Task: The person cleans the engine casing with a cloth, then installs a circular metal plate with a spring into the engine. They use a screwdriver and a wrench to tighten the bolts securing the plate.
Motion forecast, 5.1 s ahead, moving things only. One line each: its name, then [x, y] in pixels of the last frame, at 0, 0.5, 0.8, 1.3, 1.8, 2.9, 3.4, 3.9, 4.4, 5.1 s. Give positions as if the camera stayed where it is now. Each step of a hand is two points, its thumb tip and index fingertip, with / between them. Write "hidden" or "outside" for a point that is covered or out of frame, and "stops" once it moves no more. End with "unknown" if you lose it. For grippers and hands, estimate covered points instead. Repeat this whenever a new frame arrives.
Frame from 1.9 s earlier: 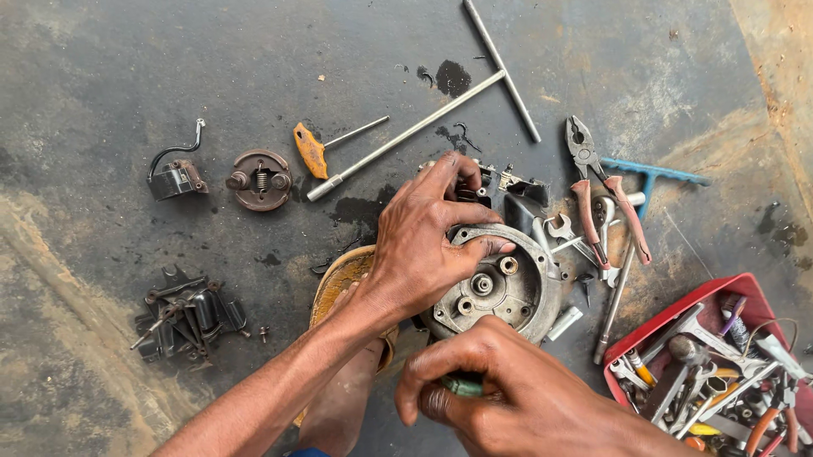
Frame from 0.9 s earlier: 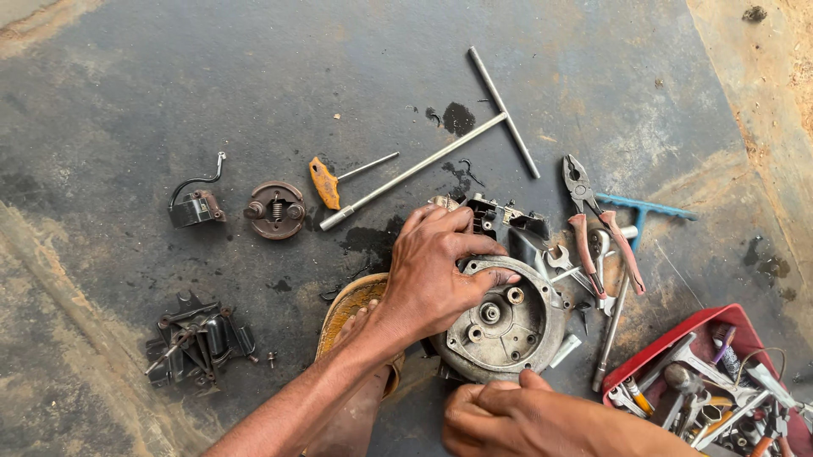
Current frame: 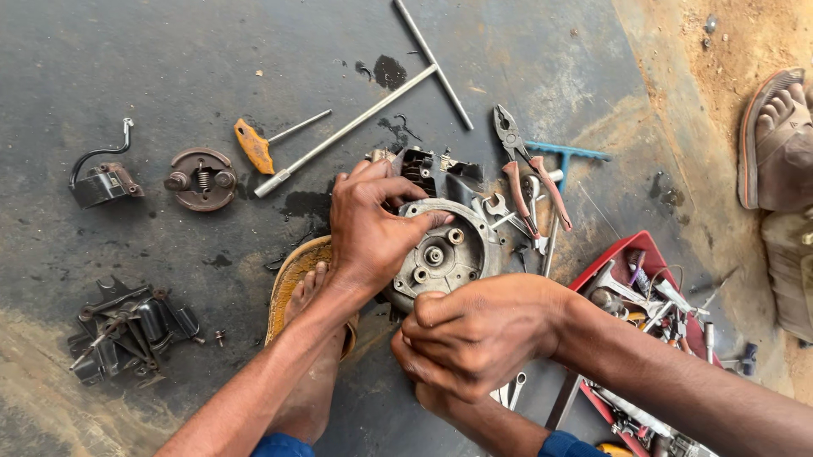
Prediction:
green-handled screwdriver: hidden hidden hidden hidden [447, 350] [444, 349] [457, 340] [544, 238] [559, 227] [526, 253]
left hand: [449, 223]/[422, 203] [451, 220]/[425, 199] [447, 223]/[414, 210] [446, 232]/[410, 220] [447, 229]/[413, 217] [448, 227]/[415, 217] [447, 226]/[413, 220] stops
right hand: [444, 363]/[407, 335] [438, 356]/[409, 325] [457, 373]/[417, 342] [420, 352]/[403, 323] [453, 362]/[443, 348] [443, 362]/[435, 324] [442, 356]/[431, 323] [540, 261]/[535, 251] [555, 243]/[548, 235] [535, 263]/[519, 226]

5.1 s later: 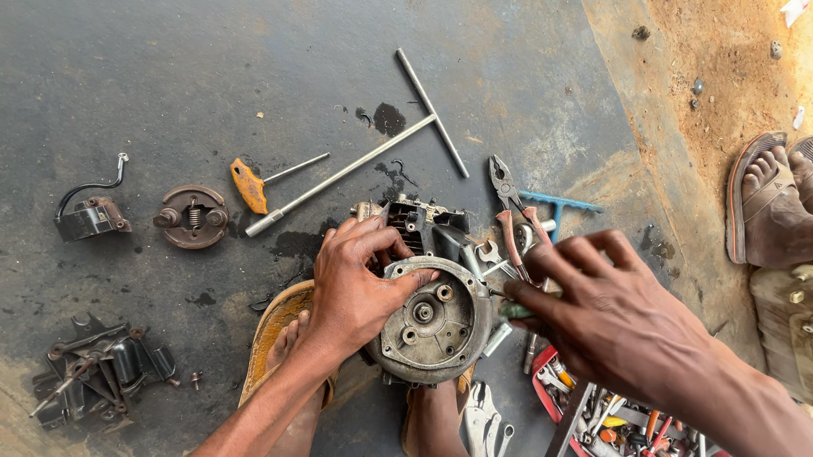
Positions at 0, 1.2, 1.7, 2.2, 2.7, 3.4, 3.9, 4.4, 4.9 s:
green-handled screwdriver: [517, 308] [518, 281] [530, 299] [520, 282] [536, 291] [508, 306] [500, 311] [491, 299] [497, 297]
right hand: [525, 320]/[511, 280] [550, 286]/[550, 246] [519, 313]/[506, 275] [530, 293]/[525, 218] [520, 287]/[519, 272] [515, 317]/[515, 279] [476, 328]/[456, 325] [497, 318]/[481, 317] [478, 301]/[486, 274]

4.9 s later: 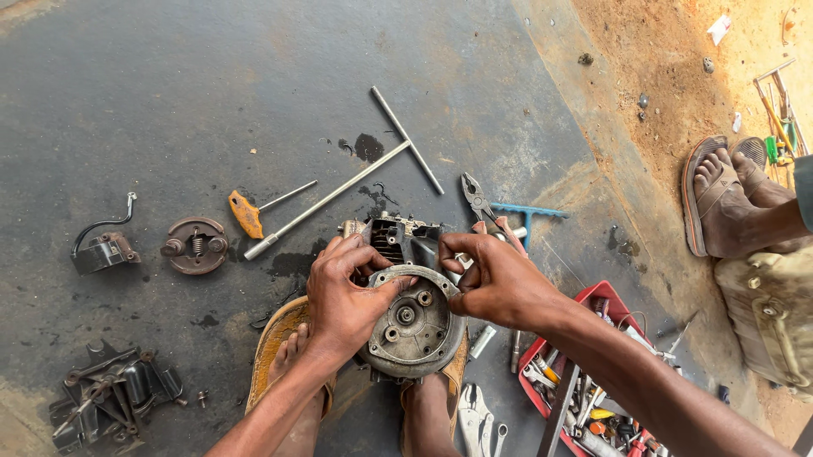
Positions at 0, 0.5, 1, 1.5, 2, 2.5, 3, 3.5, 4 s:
green-handled screwdriver: [474, 300] [478, 297] [483, 293] [482, 315] [439, 377] hidden hidden hidden [378, 430]
right hand: [458, 305]/[463, 280] [447, 297]/[472, 267] [459, 317]/[445, 288] [490, 324]/[466, 300] [440, 392]/[428, 370] [433, 421]/[420, 396] [414, 435]/[411, 418] outside [369, 454]/outside

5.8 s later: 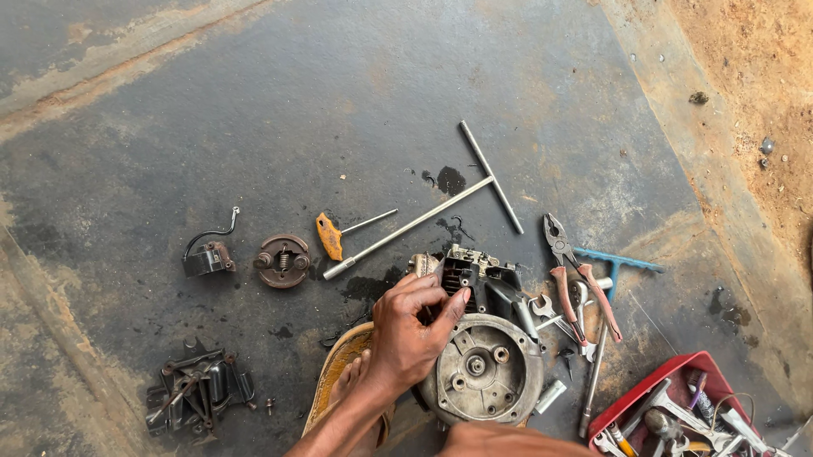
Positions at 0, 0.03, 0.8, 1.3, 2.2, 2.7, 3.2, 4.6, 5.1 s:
round metal clutch plate with spring: [283, 260] [283, 260] [283, 260] [283, 260] [283, 260] [284, 262] [334, 300] [465, 363] [466, 358]
green-handled screwdriver: hidden hidden outside [538, 436] [633, 388] hidden hidden hidden hidden
left hand: [462, 296]/[447, 317] [462, 293]/[448, 314] [465, 286]/[447, 306] [466, 290]/[443, 314] [433, 284]/[425, 270] [269, 290]/[291, 227] [331, 351]/[339, 255] [407, 399]/[448, 360] [406, 395]/[435, 357]
right hand: outside outside outside/[480, 453] [478, 448]/[478, 418] [579, 380]/[585, 358] [537, 375]/[535, 345] [547, 362]/[551, 349] [475, 343]/[474, 343] [473, 335]/[475, 328]

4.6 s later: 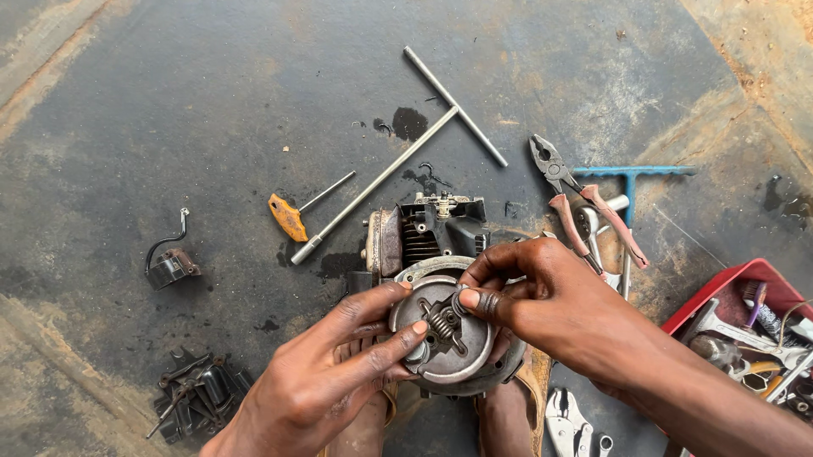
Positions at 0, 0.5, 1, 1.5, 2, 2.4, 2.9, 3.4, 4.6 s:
round metal clutch plate with spring: [441, 329] [443, 323] [447, 320] [454, 320] [459, 319] [460, 317] [453, 323] hidden [483, 312]
left hand: [389, 376]/[420, 329] [386, 373]/[412, 327] [393, 359]/[415, 345] [408, 354]/[426, 336] [414, 347]/[422, 338] [412, 351]/[429, 341] [426, 369]/[441, 331] [502, 274]/[513, 248] [515, 351]/[484, 265]
right hand: [461, 301]/[466, 299] [456, 292]/[462, 283] [465, 286]/[469, 278] [479, 287]/[480, 277] [502, 289]/[504, 268] [513, 291]/[508, 274] [489, 322]/[491, 304] [455, 289]/[447, 251] [518, 291]/[513, 274]

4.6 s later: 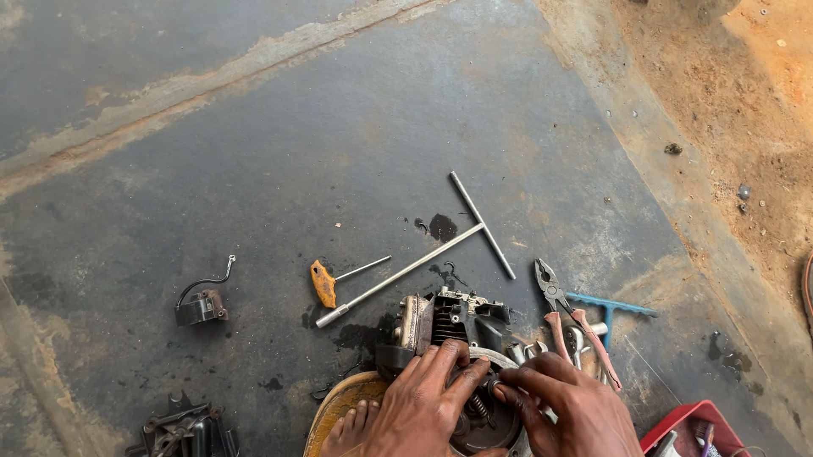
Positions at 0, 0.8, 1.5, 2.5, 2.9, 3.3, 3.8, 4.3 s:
left hand: [503, 452]/[481, 365] outside/[477, 370] outside/[477, 369] outside/[476, 368] outside/[478, 366] outside/[473, 364] outside/[476, 364] outside/[479, 365]
right hand: [506, 396]/[502, 379] [509, 402]/[509, 389] [524, 423]/[486, 385] [506, 414]/[518, 389] [541, 421]/[496, 373] [528, 420]/[498, 372] [482, 433]/[474, 388] outside/[449, 425]

